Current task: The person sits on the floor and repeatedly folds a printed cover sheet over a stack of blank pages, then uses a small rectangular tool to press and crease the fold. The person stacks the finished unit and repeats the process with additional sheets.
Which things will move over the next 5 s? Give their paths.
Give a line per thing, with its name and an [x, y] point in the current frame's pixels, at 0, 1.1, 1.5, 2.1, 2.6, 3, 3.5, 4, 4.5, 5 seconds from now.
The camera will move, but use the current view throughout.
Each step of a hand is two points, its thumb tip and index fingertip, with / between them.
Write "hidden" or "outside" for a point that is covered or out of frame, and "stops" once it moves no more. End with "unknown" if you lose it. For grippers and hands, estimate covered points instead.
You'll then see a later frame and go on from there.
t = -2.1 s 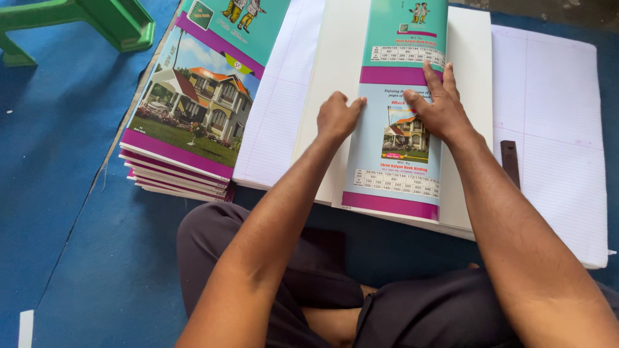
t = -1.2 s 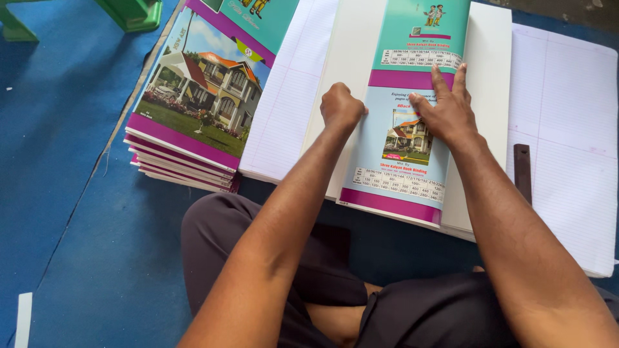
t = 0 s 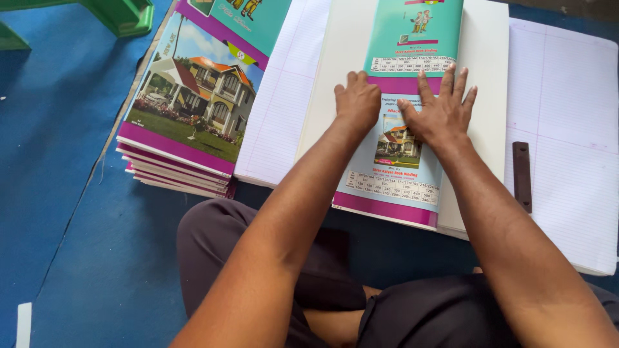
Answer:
printed teal and purple cover sheet: [406, 86] [398, 98] [397, 99] [398, 99] [397, 98] [394, 98] [394, 97] [398, 100] stops
dark brown rectangular creasing tool: [522, 177] [522, 177] [522, 177] [522, 177] [522, 177] [522, 177] [529, 177] [480, 110] [452, 114] [448, 94]
left hand: [370, 102]/[372, 99] [387, 117]/[381, 100] [376, 121]/[384, 90] [368, 125]/[389, 86] [367, 125]/[384, 86] [372, 134]/[383, 86] [373, 135]/[385, 86] [376, 135]/[388, 88] stops
right hand: [399, 102]/[423, 73] [387, 111]/[425, 82] [385, 113]/[430, 82] [410, 110]/[440, 72] [486, 122]/[489, 114] [502, 151]/[515, 133] [506, 178]/[525, 158] [468, 132]/[460, 114] [456, 135]/[431, 126] [441, 108]/[433, 108]

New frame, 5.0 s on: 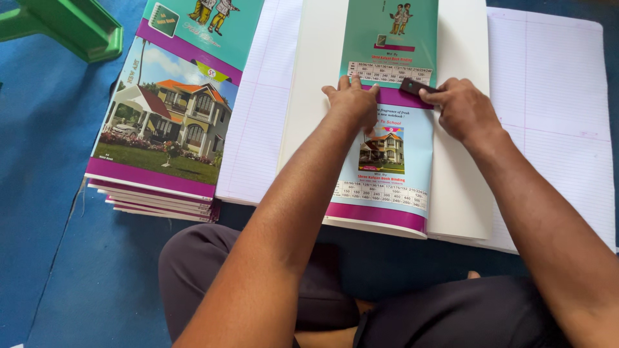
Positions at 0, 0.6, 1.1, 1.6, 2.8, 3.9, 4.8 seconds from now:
printed teal and purple cover sheet: [389, 97] [387, 103] [383, 111] [384, 116] [384, 116] [386, 92] [384, 79]
dark brown rectangular creasing tool: [426, 94] [427, 47] [427, 15] outside outside [453, 68] [463, 115]
left hand: [370, 134]/[378, 85] [366, 144]/[375, 91] [363, 152]/[373, 100] [363, 156]/[374, 104] [362, 157]/[373, 104] [369, 134]/[371, 86] [370, 118]/[364, 73]
right hand: [430, 100]/[422, 100] [423, 67]/[423, 65] [423, 34]/[423, 40] [425, 16]/[428, 26] [441, 36]/[431, 17] [436, 91]/[424, 73] [444, 126]/[421, 107]

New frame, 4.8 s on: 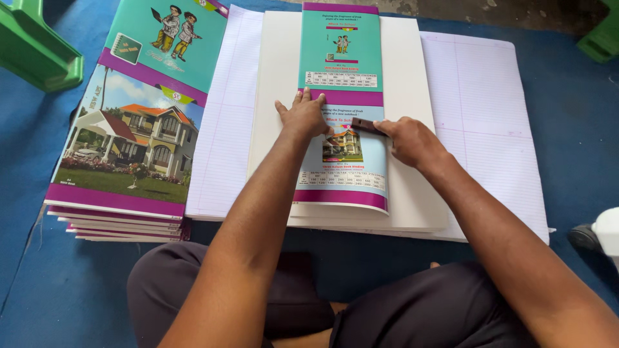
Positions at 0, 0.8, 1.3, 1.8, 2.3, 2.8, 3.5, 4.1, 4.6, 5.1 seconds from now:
printed teal and purple cover sheet: [340, 99] [341, 98] [341, 97] [340, 94] [336, 91] [336, 92] [337, 93] [335, 94] [334, 86] [329, 81]
dark brown rectangular creasing tool: [373, 129] [374, 166] [375, 194] [374, 210] [373, 216] [425, 157] [457, 162] [460, 173] stops
left hand: [331, 135]/[322, 94] [332, 134]/[323, 93] [331, 132]/[323, 92] [330, 127]/[332, 123] [334, 136]/[326, 116] [332, 138]/[325, 119] [333, 139]/[325, 120] [330, 140]/[322, 122] [364, 128]/[331, 110] [372, 118]/[340, 98]
right hand: [396, 138]/[375, 123] [392, 168]/[375, 159] [397, 197]/[376, 185] [395, 209]/[374, 196] [391, 205]/[370, 198] [425, 167]/[420, 141] [449, 166]/[453, 154] [372, 162]/[387, 146] [370, 159]/[370, 140] [375, 166]/[360, 124]

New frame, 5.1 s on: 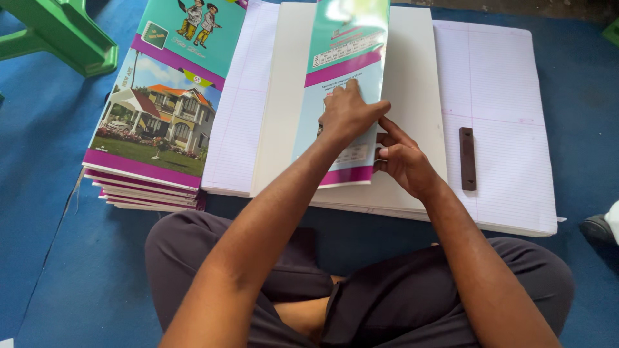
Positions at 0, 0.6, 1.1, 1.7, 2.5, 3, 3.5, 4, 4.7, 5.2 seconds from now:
printed teal and purple cover sheet: [344, 71] [294, 84] [238, 44] [185, 55] stops
printed teal and purple cover sheet: hidden [354, 103] [354, 103] [354, 103] [354, 103] [359, 103] [361, 105] [362, 102] [364, 98] [373, 103]
left hand: [385, 107]/[355, 89] [305, 61]/[295, 46] [191, 62]/[186, 37] [135, 77]/[128, 54] [256, 95]/[250, 78] [308, 125]/[287, 103] [309, 128]/[289, 107] [308, 127]/[289, 107] [274, 110]/[259, 102] [286, 118]/[278, 110]
right hand: [386, 152]/[373, 113] [370, 160]/[375, 129] [371, 163]/[376, 132] [375, 167]/[379, 135] [400, 149]/[407, 126] [423, 148]/[451, 142] [426, 151]/[442, 146] [443, 143]/[451, 129] [450, 136]/[457, 124] [479, 120]/[466, 115]

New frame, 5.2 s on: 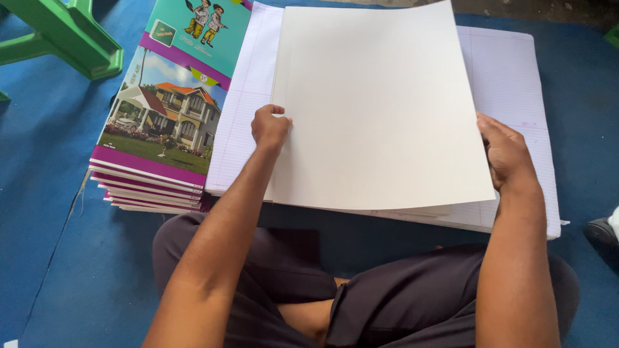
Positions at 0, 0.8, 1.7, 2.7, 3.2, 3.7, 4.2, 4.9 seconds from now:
printed teal and purple cover sheet: [375, 106] [392, 111] [405, 103] [375, 77] [370, 74] [366, 77] [363, 84] [362, 86]
left hand: [289, 121]/[281, 113] [314, 125]/[308, 123] [322, 127]/[335, 118] [348, 103]/[343, 109] [345, 104]/[344, 111] [337, 106]/[337, 112] [333, 111]/[318, 109] [326, 117]/[314, 113]
right hand: [482, 122]/[468, 117] [470, 105]/[464, 93] [402, 130]/[405, 109] [342, 139]/[345, 118] [369, 94]/[368, 86] [381, 83]/[397, 61] [376, 90]/[390, 67] [372, 93]/[387, 68]

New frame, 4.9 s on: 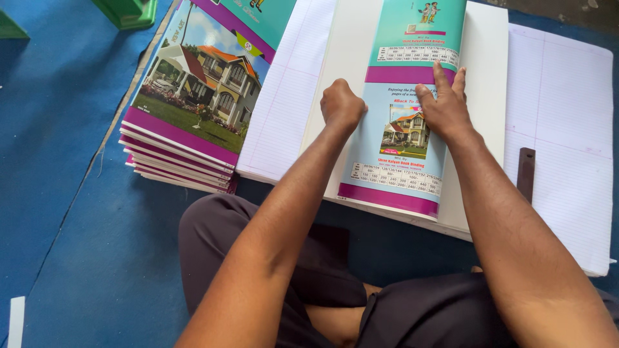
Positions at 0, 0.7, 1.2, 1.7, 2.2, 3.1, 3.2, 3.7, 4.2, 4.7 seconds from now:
printed teal and purple cover sheet: [409, 76] [412, 77] [411, 78] [412, 81] [410, 87] [407, 96] stops
left hand: [363, 106]/[350, 98] [358, 105]/[350, 98] [353, 102]/[350, 98] [353, 102]/[351, 100] [375, 102]/[377, 102] [376, 126]/[397, 85] [375, 126]/[397, 90] [372, 122]/[394, 95] [371, 122]/[395, 95] [375, 112]/[396, 91]
right hand: [418, 86]/[437, 61] [420, 87]/[439, 64] [418, 89]/[436, 65] [416, 90]/[435, 67] [412, 97]/[431, 73] [420, 98]/[438, 71] [418, 100]/[435, 75] [413, 103]/[441, 77] [429, 83]/[435, 78] [476, 102]/[484, 97]

